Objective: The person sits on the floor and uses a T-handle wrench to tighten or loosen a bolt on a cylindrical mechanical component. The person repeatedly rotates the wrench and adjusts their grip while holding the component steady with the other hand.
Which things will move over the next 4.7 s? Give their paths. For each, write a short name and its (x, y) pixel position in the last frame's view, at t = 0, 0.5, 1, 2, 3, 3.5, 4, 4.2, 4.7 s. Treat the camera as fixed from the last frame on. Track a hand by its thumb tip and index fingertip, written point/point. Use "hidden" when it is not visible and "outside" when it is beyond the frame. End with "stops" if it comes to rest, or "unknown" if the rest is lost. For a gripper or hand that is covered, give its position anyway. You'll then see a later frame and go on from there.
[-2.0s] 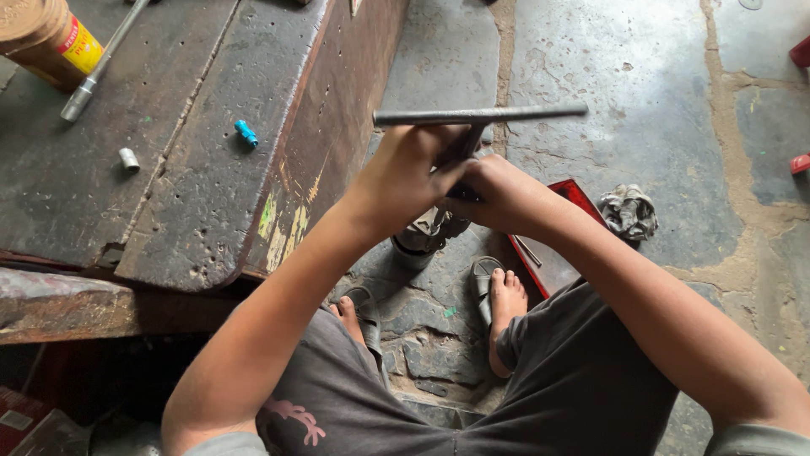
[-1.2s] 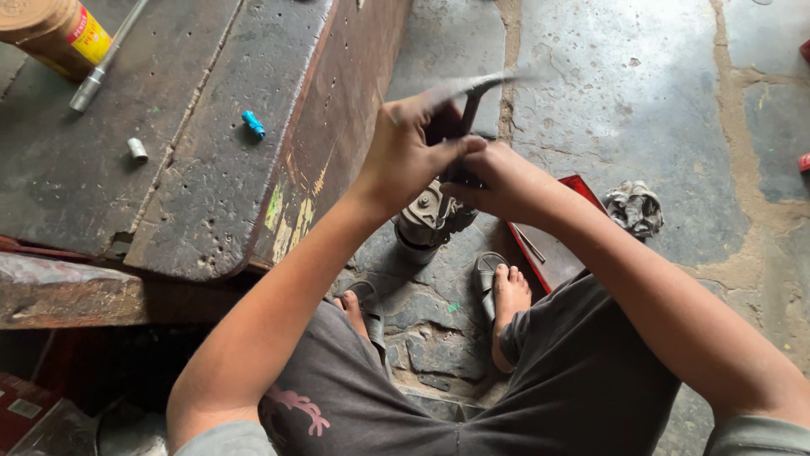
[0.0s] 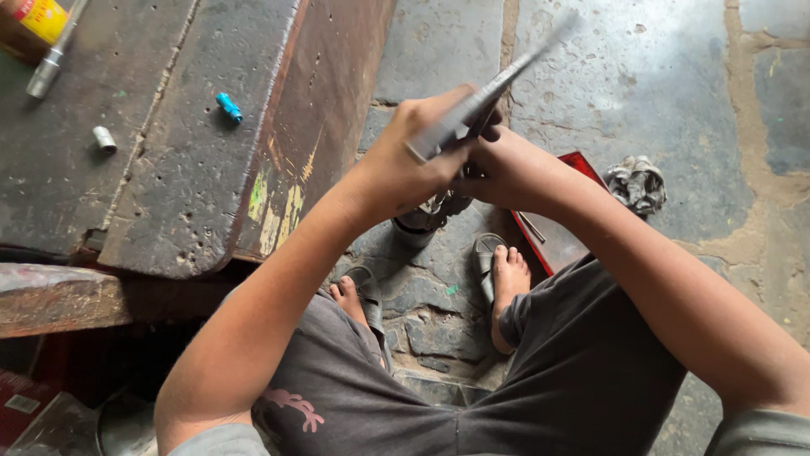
metal T-handle wrench: (481, 120) (464, 131) (490, 121) (458, 131) (476, 123) (464, 122) (481, 114) (463, 132) (465, 125)
left hand: (483, 140)/(493, 117) (497, 152)/(475, 112) (483, 144)/(481, 123) (493, 151)/(472, 118) (468, 141)/(482, 118) (493, 146)/(479, 112) (476, 138)/(479, 115) (492, 148)/(474, 111) (478, 142)/(480, 122)
right hand: (455, 189)/(449, 159) (452, 195)/(453, 182) (451, 188)/(449, 171) (450, 193)/(447, 181) (454, 186)/(455, 171) (454, 189)/(454, 174) (449, 188)/(451, 169) (449, 195)/(448, 181) (446, 188)/(443, 173)

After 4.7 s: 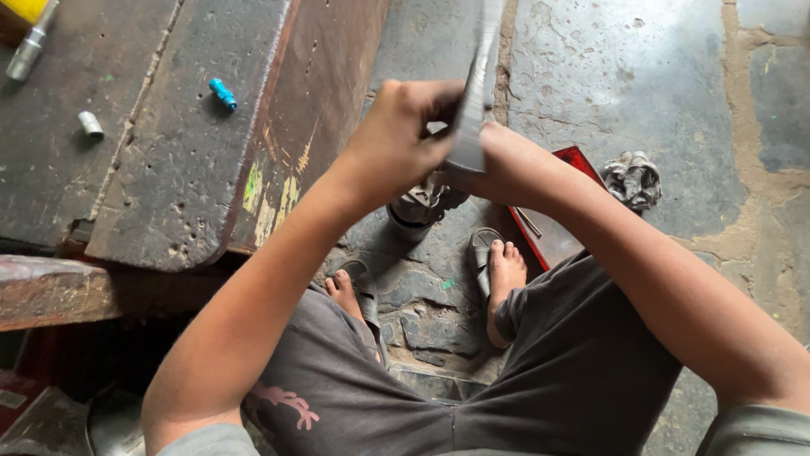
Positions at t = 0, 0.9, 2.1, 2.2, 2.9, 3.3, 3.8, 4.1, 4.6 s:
metal T-handle wrench: (466, 117) (453, 118) (458, 118) (457, 121) (447, 123) (458, 122) (453, 143) (456, 134) (409, 87)
left hand: (479, 134)/(481, 113) (485, 140)/(454, 106) (476, 136)/(458, 108) (480, 145)/(454, 108) (485, 143)/(449, 116) (465, 138)/(474, 111) (475, 176)/(458, 162) (477, 170)/(451, 162) (455, 101)/(413, 111)
right hand: (444, 181)/(441, 166) (446, 185)/(446, 174) (439, 189)/(433, 172) (440, 193)/(429, 180) (438, 190)/(443, 178) (438, 184)/(444, 176) (446, 206)/(444, 196) (433, 206)/(425, 192) (438, 193)/(444, 182)

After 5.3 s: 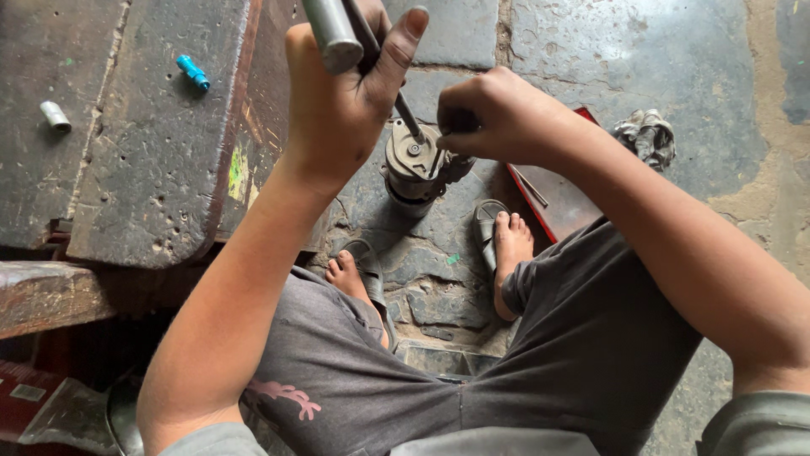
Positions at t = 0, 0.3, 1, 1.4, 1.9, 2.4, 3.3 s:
metal T-handle wrench: (370, 51) (384, 69) (400, 27) (440, 42) (428, 120) (431, 117) (487, 49)
cylindrical starter motor: (418, 167) (418, 167) (418, 167) (418, 167) (418, 167) (425, 165) (479, 113)
long thin bolt: (437, 162) (435, 165) (431, 154) (466, 131) (546, 144) (594, 152) hidden
left hand: (419, 18)/(374, 78) (426, 22)/(388, 69) (444, 10)/(404, 58) (444, 74)/(421, 85) (444, 164)/(410, 124) (442, 175)/(402, 130) (486, 110)/(477, 99)
right hand: (444, 148)/(458, 131) (438, 167)/(449, 152) (440, 139)/(441, 119) (473, 121)/(471, 106) (565, 162)/(560, 162) (618, 144)/(609, 140) (497, 138)/(476, 114)

